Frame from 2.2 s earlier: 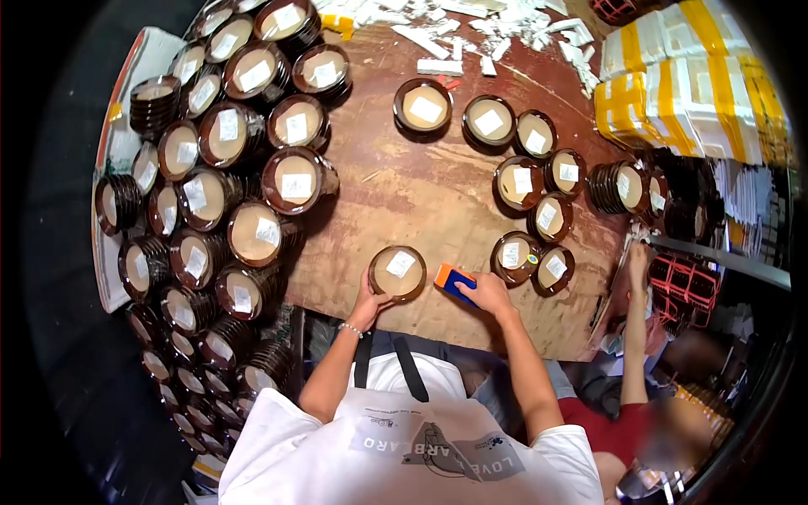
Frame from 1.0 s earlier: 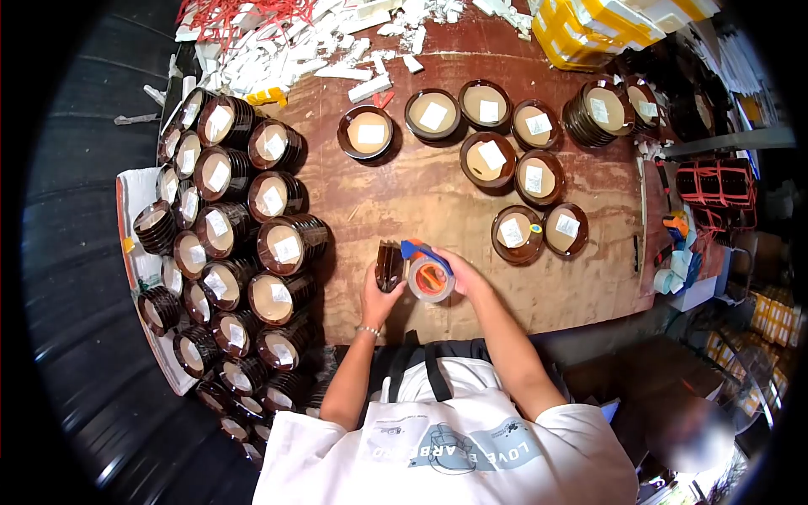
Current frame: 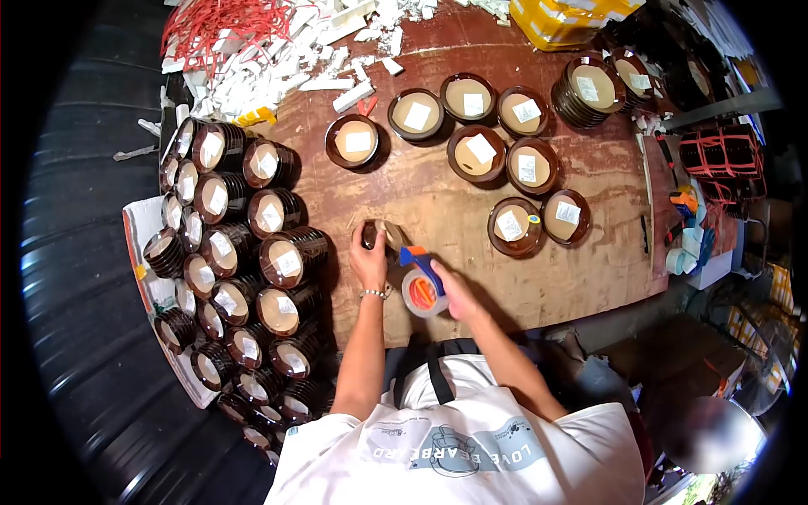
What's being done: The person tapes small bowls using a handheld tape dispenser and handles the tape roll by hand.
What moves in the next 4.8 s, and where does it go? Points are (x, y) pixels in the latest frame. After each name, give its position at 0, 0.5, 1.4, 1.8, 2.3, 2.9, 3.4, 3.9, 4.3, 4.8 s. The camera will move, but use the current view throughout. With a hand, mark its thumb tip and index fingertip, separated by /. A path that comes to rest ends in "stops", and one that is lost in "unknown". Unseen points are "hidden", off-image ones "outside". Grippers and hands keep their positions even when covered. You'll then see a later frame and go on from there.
blue and orange tape dispenser with clear tape roll: (423, 282) (420, 263) (428, 308) (408, 282) (418, 275) (423, 272) (372, 232) (351, 281) (336, 350) (389, 272)
small stack of brown bowls with white label: (381, 239) (383, 244) (397, 276) (384, 271) (365, 267) (357, 268) (361, 300) (354, 313) (378, 358) (279, 446)
left hand: (381, 229)/(365, 221) (373, 246)/(354, 234) (375, 273)/(394, 273) (404, 291)/(376, 278) (371, 278)/(348, 262) (362, 274)/(344, 263) (374, 315)/(347, 297) (354, 324)/(342, 305) (347, 352)/(355, 335) (287, 441)/(276, 451)
right hand: (434, 259)/(425, 275) (427, 246)/(425, 269) (430, 301)/(443, 311) (407, 274)/(422, 286) (414, 269)/(425, 276) (416, 273)/(436, 279) (370, 246)/(389, 237) (344, 305)/(363, 281) (344, 356)/(342, 348) (385, 283)/(398, 262)

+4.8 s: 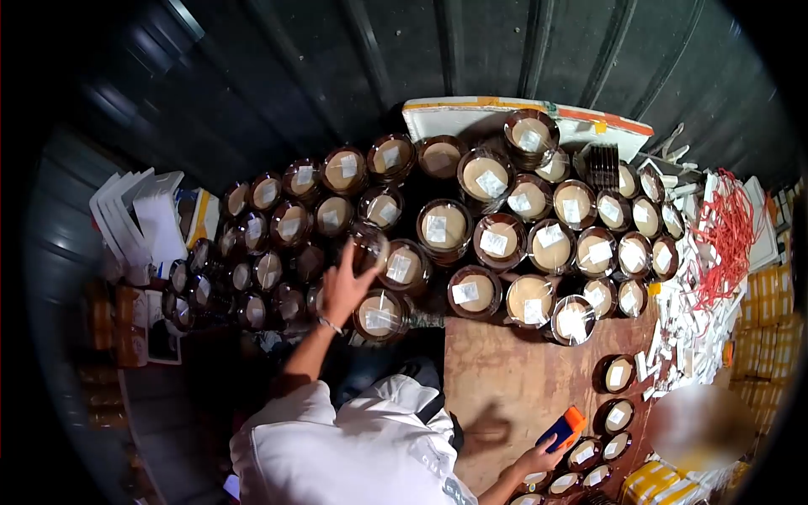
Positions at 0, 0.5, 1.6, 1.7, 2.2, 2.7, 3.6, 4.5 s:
blue and orange tape dispenser with clear tape roll: (561, 432) (577, 426) (552, 438) (551, 437) (548, 451) (542, 451) (483, 470) (498, 447)
small stack of brown bowls with white label: (366, 249) (329, 212) (327, 212) (328, 213) (331, 210) hidden hidden hidden
small stack of brown bowls with white label: (616, 374) (616, 374) (616, 374) (616, 374) (616, 374) (616, 374) (542, 391) (511, 411)
left hand: (378, 268)/(353, 237) (342, 233)/(338, 208) (338, 237)/(338, 207) (342, 237)/(338, 206) (342, 228)/(335, 184) (436, 268)/(442, 243) (537, 390)/(546, 381) (518, 382)/(511, 381)
right hand: (556, 431)/(564, 437) (573, 425)/(577, 431) (550, 437)/(553, 440) (550, 437)/(552, 440) (548, 450)/(548, 455) (544, 454)/(533, 449) (486, 476)/(481, 467) (500, 454)/(503, 450)

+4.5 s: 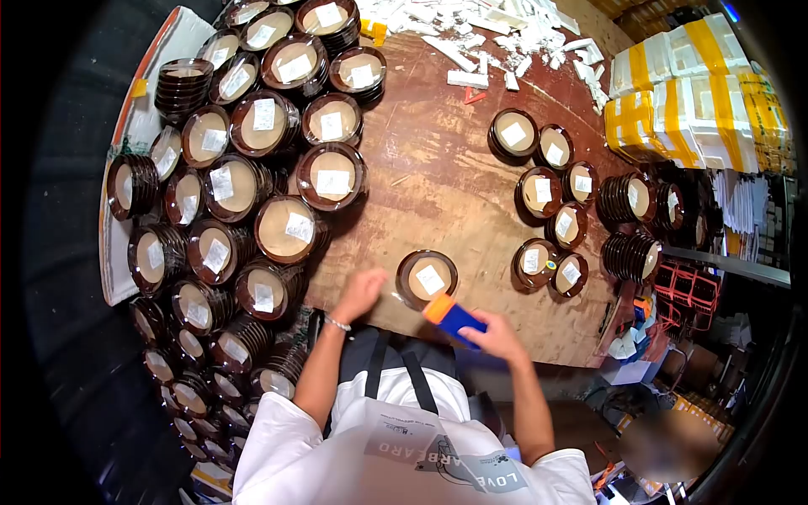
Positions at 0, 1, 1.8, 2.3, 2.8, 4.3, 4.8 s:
blue and orange tape dispenser with clear tape roll: (456, 322) (495, 315) (493, 309) (461, 284) (404, 245) (482, 334) (459, 303)
left hand: (383, 271)/(381, 276) (398, 265)/(391, 266) (416, 288)/(388, 276) (445, 277)/(406, 270) (451, 275)/(412, 262) (440, 288)/(412, 267) (435, 288)/(412, 261)
right hand: (465, 327)/(467, 313) (503, 322)/(515, 311) (502, 318)/(506, 299) (463, 281)/(478, 277) (400, 241)/(431, 252) (487, 336)/(491, 328) (465, 304)/(469, 303)

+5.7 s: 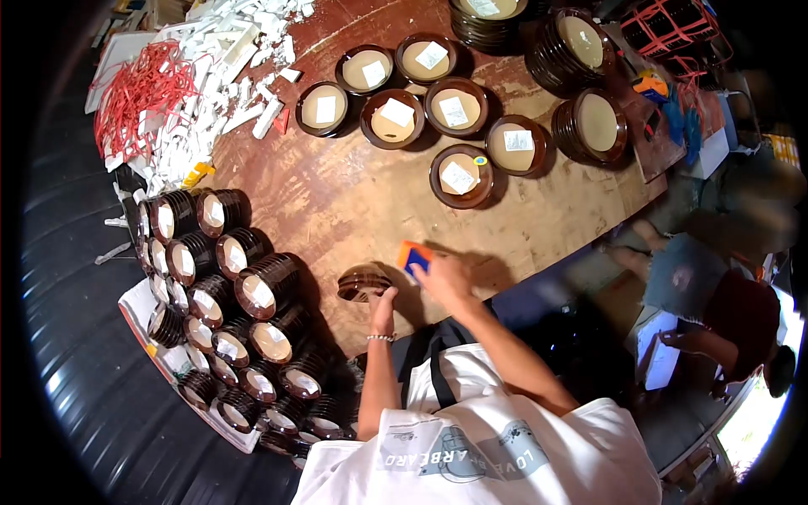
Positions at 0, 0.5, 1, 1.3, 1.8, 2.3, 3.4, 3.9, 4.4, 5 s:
blue and orange tape dispenser with clear tape roll: (417, 261) (449, 276) (434, 292) (414, 300) (381, 341) (381, 401) (417, 465) (416, 468) (406, 467) (398, 459)
small stack of brown bowls with white label: (365, 285) (355, 263) (372, 266) stops
left hand: (394, 285)/(387, 285) (383, 284)/(374, 276) (362, 249)/(351, 245) (329, 259)/(332, 252) (299, 348)/(316, 359) (318, 421)/(325, 418) (346, 501)/(332, 494) (347, 503)/(339, 498) (342, 497)/(341, 502) (354, 489)/(339, 485)
right hand: (415, 264)/(433, 268) (453, 274)/(465, 275) (439, 293)/(449, 288) (418, 304)/(427, 289) (379, 357)/(396, 321) (395, 438)/(396, 388) (408, 458)/(424, 467) (408, 463)/(424, 472) (402, 468)/(419, 478) (399, 466)/(413, 471)

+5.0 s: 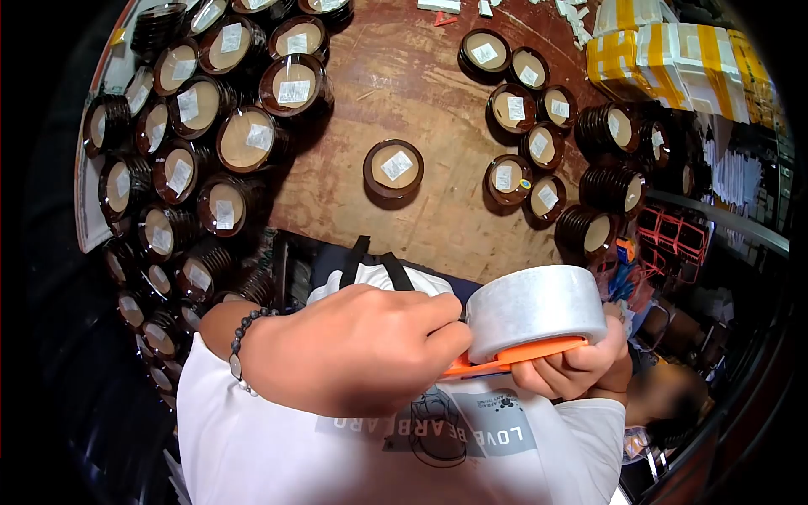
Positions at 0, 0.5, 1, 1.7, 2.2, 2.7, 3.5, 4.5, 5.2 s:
blue and orange tape dispenser with clear tape roll: (520, 324) (515, 321) (533, 317) (532, 310) (532, 322) (523, 322) (528, 313) stops
left hand: (435, 359)/(433, 345) (429, 356)/(416, 358) (425, 329)/(425, 323) (397, 337)/(464, 326) (425, 340)/(450, 317) (408, 335)/(418, 316) (417, 340)/(428, 324) (431, 315)/(436, 302) (431, 332)/(436, 320)
right hand: (525, 330)/(532, 340) (535, 324)/(533, 333) (532, 316)/(533, 325) (542, 313)/(541, 327) (530, 335)/(539, 340) (521, 347)/(532, 342) (537, 327)/(536, 323) (543, 315)/(531, 334) (540, 330)/(532, 327)

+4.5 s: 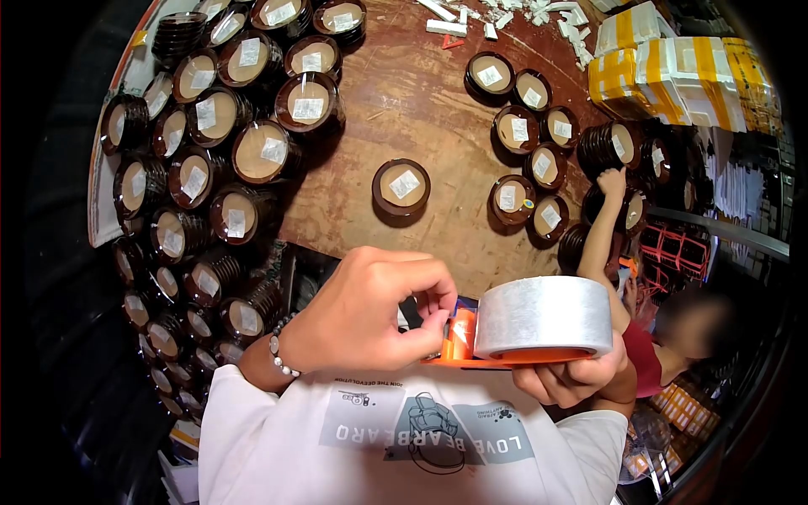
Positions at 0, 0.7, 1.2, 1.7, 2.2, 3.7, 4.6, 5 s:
blue and orange tape dispenser with clear tape roll: (528, 326) (529, 323) (535, 325) (549, 319) (546, 317) (475, 221) (431, 179) (437, 176)
left hand: (434, 314)/(439, 302) (433, 331)/(438, 319) (449, 317)/(452, 313) (444, 296)/(436, 294) (420, 357)/(471, 309) (338, 205)/(338, 208) (367, 185)/(367, 184) (362, 184)/(349, 176)
right hand: (541, 318)/(529, 337) (538, 334)/(531, 331) (538, 322)/(531, 333) (545, 322)/(544, 333) (546, 327)/(555, 339) (486, 231)/(490, 224) (433, 180)/(451, 167) (438, 177)/(458, 166)

